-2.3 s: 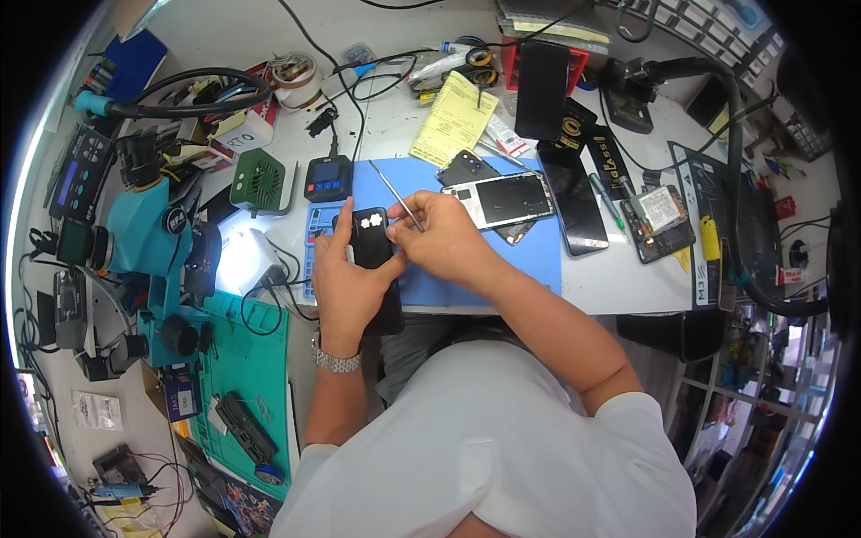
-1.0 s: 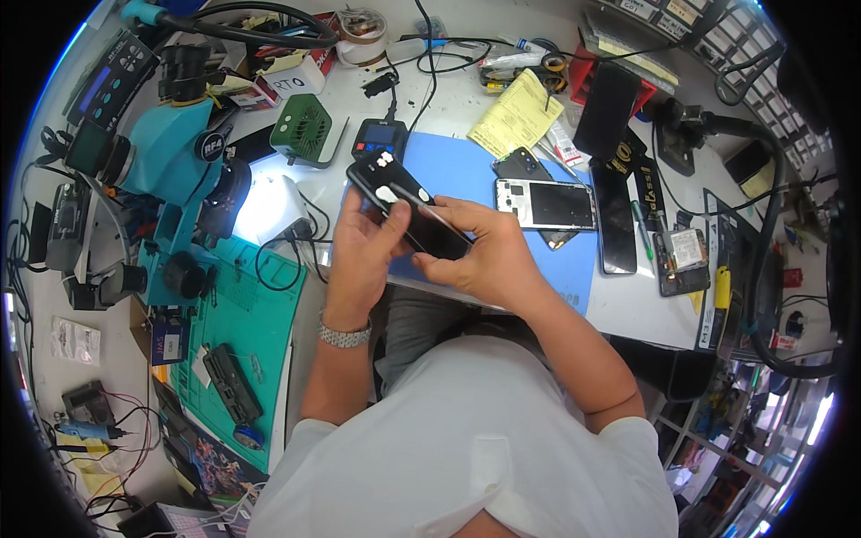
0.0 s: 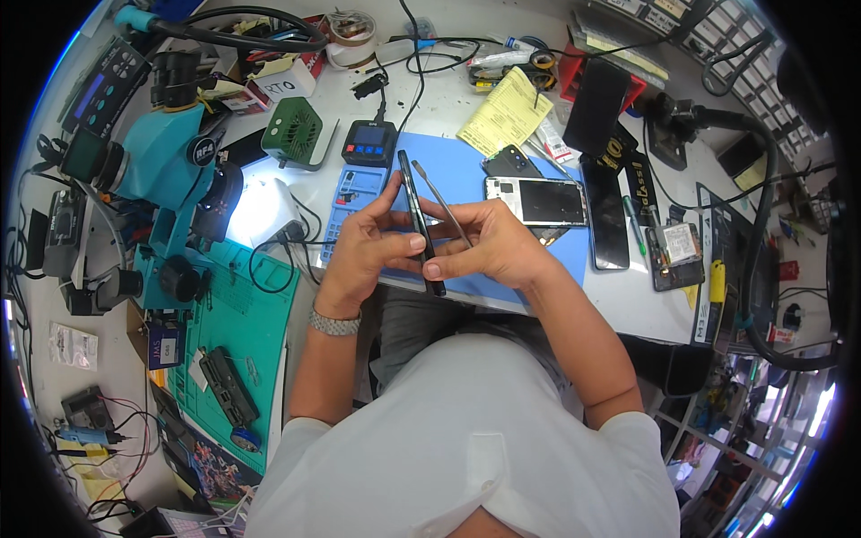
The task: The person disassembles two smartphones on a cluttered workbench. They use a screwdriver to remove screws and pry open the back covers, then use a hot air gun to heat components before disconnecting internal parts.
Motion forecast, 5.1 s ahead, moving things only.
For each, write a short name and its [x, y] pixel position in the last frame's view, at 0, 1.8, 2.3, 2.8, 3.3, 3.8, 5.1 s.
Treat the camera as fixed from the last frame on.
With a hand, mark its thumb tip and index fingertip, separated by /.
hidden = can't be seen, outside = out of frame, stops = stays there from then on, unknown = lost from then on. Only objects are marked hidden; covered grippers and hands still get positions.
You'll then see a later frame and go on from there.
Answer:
black smartphone body: [421, 223] [429, 216] [429, 214] [426, 215] [416, 217] [399, 231] [403, 218]
thin metal pry tool: [443, 204] [470, 140] [469, 137] [461, 135] [523, 131] [528, 152] [476, 241]
left hand: [419, 239]/[404, 180] [445, 258]/[396, 187] [448, 257]/[396, 187] [444, 259]/[394, 189] [431, 251]/[393, 175] [428, 263]/[372, 191] [422, 258]/[375, 186]
right hand: [428, 271]/[413, 210] [465, 180]/[445, 166] [457, 173]/[443, 166] [453, 169]/[443, 168] [510, 117]/[478, 132] [478, 161]/[489, 153] [446, 193]/[449, 183]

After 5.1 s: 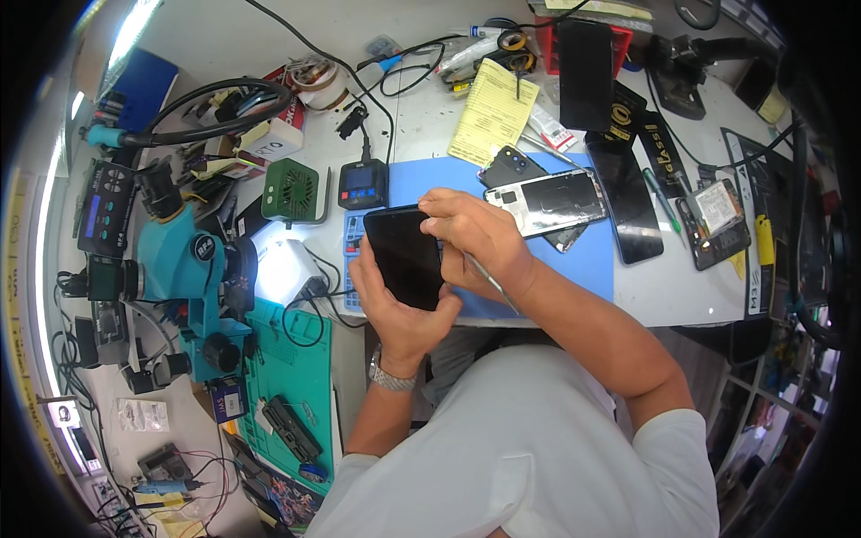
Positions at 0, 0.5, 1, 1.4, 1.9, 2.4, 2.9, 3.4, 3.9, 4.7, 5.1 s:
black smartphone body: [405, 260] [411, 260] [391, 259] [382, 261] [388, 278] [414, 289] [416, 294] [424, 302] [428, 305] [437, 308] [444, 311]
black phone back cover: hidden [439, 257] [444, 247] [455, 234] [452, 238] [444, 238] stops
thin metal pry tool: [480, 269] [494, 172] [497, 160] [496, 152] [510, 165] [477, 225] [492, 247] [500, 272] [517, 266] [500, 259] [508, 290]
left hand: [440, 288]/[372, 232] [425, 279]/[399, 221] [349, 262]/[379, 236] [371, 267]/[383, 228] [394, 281]/[395, 251] [418, 285]/[416, 258] [391, 268]/[418, 257] [400, 277]/[425, 259] [412, 279]/[427, 263] [430, 308]/[438, 271] [441, 307]/[442, 278]
right hand: [442, 223]/[435, 219] [444, 183]/[451, 183] [453, 173]/[463, 171] [468, 160]/[475, 158] [458, 175]/[462, 171] [436, 240]/[445, 231] [453, 258]/[456, 253] [470, 266]/[459, 270] [469, 266]/[472, 267] [466, 279]/[462, 276] [476, 295]/[466, 295]

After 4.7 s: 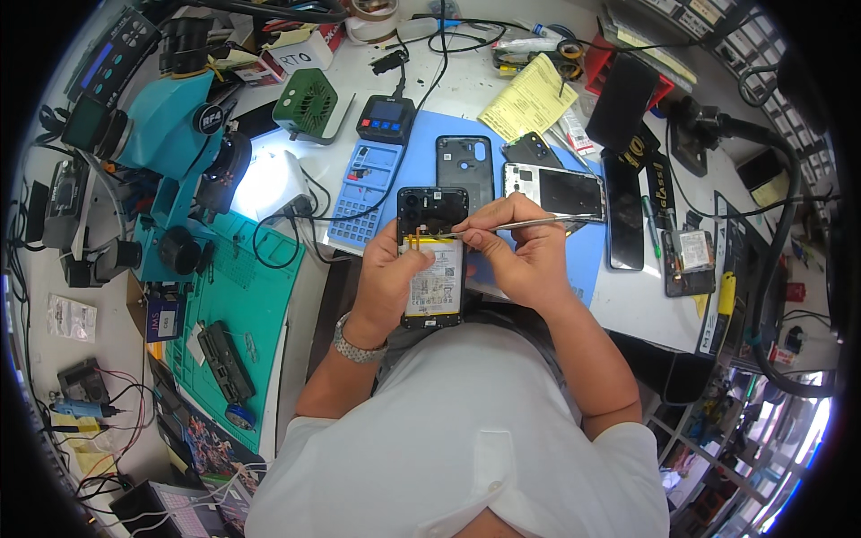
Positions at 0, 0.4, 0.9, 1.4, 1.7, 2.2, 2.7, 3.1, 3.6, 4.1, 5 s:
black smartphone body: [432, 257] [436, 262] [435, 264] [438, 265] [439, 262] [440, 263] [443, 268] stops
thin metal pry tool: [511, 225] [511, 255] [507, 274] [501, 293] [505, 288] [505, 279] [507, 286] [518, 291] [529, 283] [516, 294] [518, 300]
left hand: [425, 255]/[442, 222] [435, 258]/[442, 230] [430, 250]/[439, 226] [427, 244]/[435, 219] [429, 242]/[437, 220] [431, 243]/[437, 221] [436, 252]/[443, 224] [429, 254]/[429, 214] [413, 226]/[432, 211] [430, 254]/[434, 217] [421, 246]/[433, 217]
right hand: [471, 235]/[471, 230] [475, 253]/[472, 248] [473, 260]/[472, 261] [464, 272]/[463, 270] [467, 269]/[465, 265] [465, 265]/[466, 262] [471, 268]/[471, 268] [481, 269]/[479, 261] [488, 264]/[486, 267] [482, 271]/[477, 269] [479, 276]/[472, 272]

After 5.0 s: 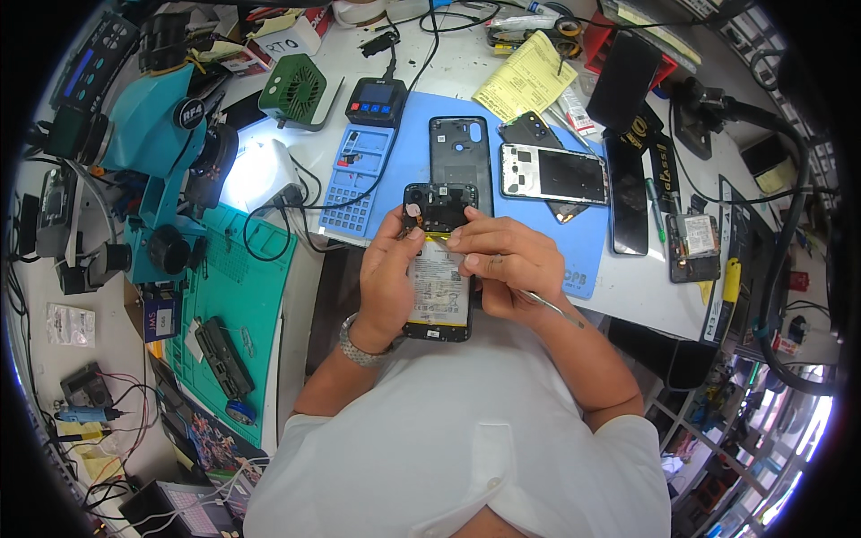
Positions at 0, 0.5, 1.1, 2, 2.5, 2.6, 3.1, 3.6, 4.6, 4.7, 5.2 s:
black smartphone body: [440, 262] [438, 265] [435, 256] [434, 263] [432, 260] [432, 260] [383, 232] [383, 217] [438, 200] [429, 203] [431, 202]
black phone back cover: [460, 174] [460, 174] [460, 174] [460, 174] [460, 174] [460, 174] [460, 174] [465, 160] [478, 136] stops
thin metal pry tool: [518, 288] [513, 294] [459, 274] [455, 264] [446, 251] [448, 248] [465, 220] [474, 211] [500, 126] stops
left hand: [415, 232]/[428, 202] [418, 241]/[430, 211] [425, 236]/[429, 208] [439, 246]/[425, 221] [431, 237]/[434, 217] [431, 234]/[435, 215] [366, 201]/[378, 188] [351, 196]/[384, 178] [438, 190]/[399, 191] [402, 196]/[377, 195] [250, 318]/[245, 318]
right hand: [477, 263]/[469, 260] [474, 259]/[465, 261] [474, 248]/[469, 235] [464, 259]/[453, 233] [456, 252]/[458, 226] [456, 248]/[456, 225] [459, 211]/[462, 202] [479, 200]/[472, 198] [519, 147]/[515, 134] [516, 144]/[513, 132] [299, 85]/[279, 70]

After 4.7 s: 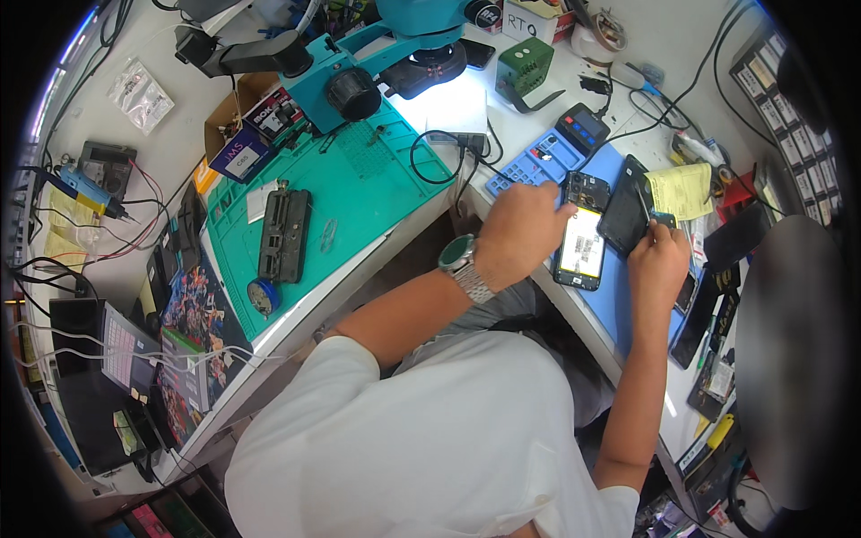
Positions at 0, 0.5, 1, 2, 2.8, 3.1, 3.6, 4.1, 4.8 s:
black smartphone body: [583, 231] [585, 232] [585, 232] [585, 232] [585, 232] [585, 232] [585, 232] [598, 254] [599, 256]
thin metal pry tool: [643, 210] [647, 218] [650, 227] stops
green-handled corded soldering iron: hidden hidden hidden outside outside [793, 158] [652, 218] [674, 223] [683, 221]
left hand: [568, 211]/[544, 196] [345, 214]/[337, 211] [353, 218]/[350, 209] [349, 220]/[345, 211] [334, 217]/[333, 219] [379, 212]/[373, 207] [563, 215]/[549, 197] [581, 243]/[576, 219] unknown
right hand: [651, 233]/[654, 223] [622, 92]/[622, 72] unknown

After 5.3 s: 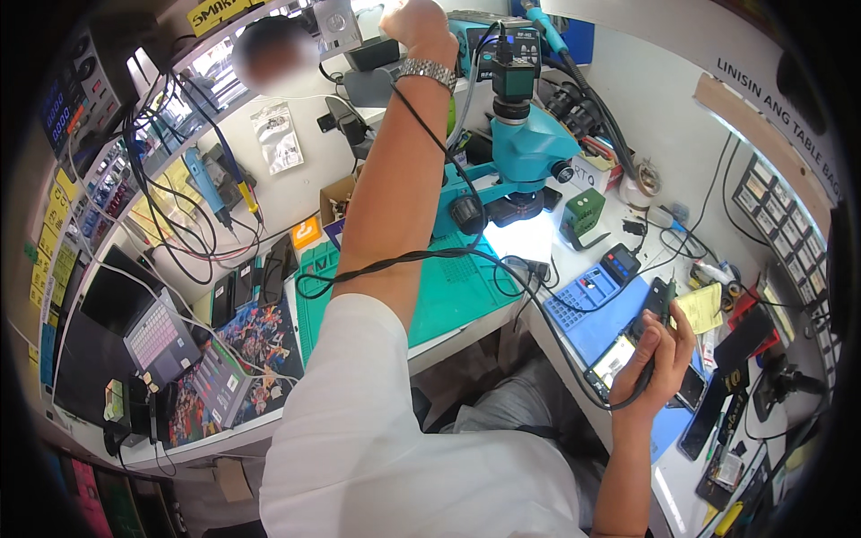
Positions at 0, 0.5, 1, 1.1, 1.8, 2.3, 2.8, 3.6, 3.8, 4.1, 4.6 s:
black smartphone body: [618, 363] [618, 363] [618, 363] [618, 363] [618, 363] [618, 363] [616, 360] [639, 352] [641, 352] [636, 355] [621, 364]
green-handled corded soldering iron: [669, 299] [692, 342] [669, 354] [667, 352] [676, 353] [676, 356] [676, 361] [668, 373] [666, 379] [665, 382] [664, 387]
left hand: outside [448, 58]/[485, 66] [618, 321]/[620, 313] [613, 325]/[616, 316] [629, 339]/[672, 311] [629, 337]/[661, 319] [621, 337]/[637, 312] [597, 368]/[613, 363] [607, 358]/[619, 351] [611, 340]/[618, 332] [613, 346]/[625, 329]
right hand: [654, 331]/[650, 320] [679, 360]/[678, 355] [663, 369]/[671, 366] [660, 370]/[667, 366] [667, 372]/[673, 364] [665, 372]/[673, 365] [624, 365]/[643, 366] [624, 374]/[656, 375] [629, 375]/[660, 377] [622, 377]/[655, 380] [593, 386]/[627, 383]

